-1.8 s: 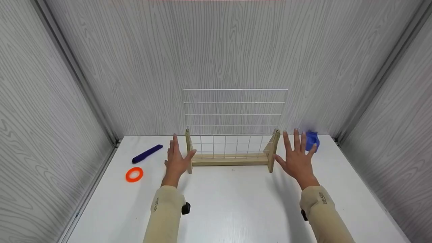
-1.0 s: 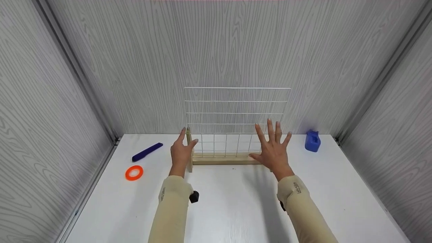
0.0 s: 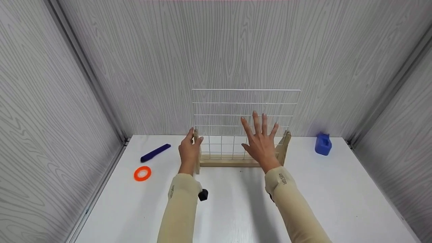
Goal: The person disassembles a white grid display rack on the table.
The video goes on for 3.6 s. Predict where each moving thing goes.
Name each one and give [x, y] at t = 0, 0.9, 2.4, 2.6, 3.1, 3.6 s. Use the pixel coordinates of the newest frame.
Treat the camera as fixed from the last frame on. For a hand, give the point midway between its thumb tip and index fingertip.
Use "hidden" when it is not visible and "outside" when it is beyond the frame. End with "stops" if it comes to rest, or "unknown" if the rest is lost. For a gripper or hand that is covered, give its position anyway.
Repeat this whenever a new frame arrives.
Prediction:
white wire grid panel: [243, 126] [243, 126] [243, 125] [243, 124] [243, 120] [245, 114]
right hand: [239, 129] [238, 116] [241, 110] [242, 107] [242, 104] [244, 98]

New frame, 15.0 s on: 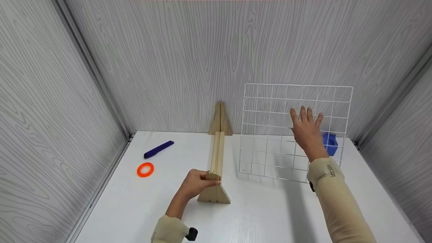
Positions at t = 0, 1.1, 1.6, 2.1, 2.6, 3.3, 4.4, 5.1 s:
white wire grid panel: [294, 134] [285, 145] [283, 153] [281, 156] [281, 161] [278, 166] [276, 179] [275, 180]
right hand: [288, 116] [282, 127] [280, 134] [278, 139] [277, 144] [274, 149] [272, 160] [270, 161]

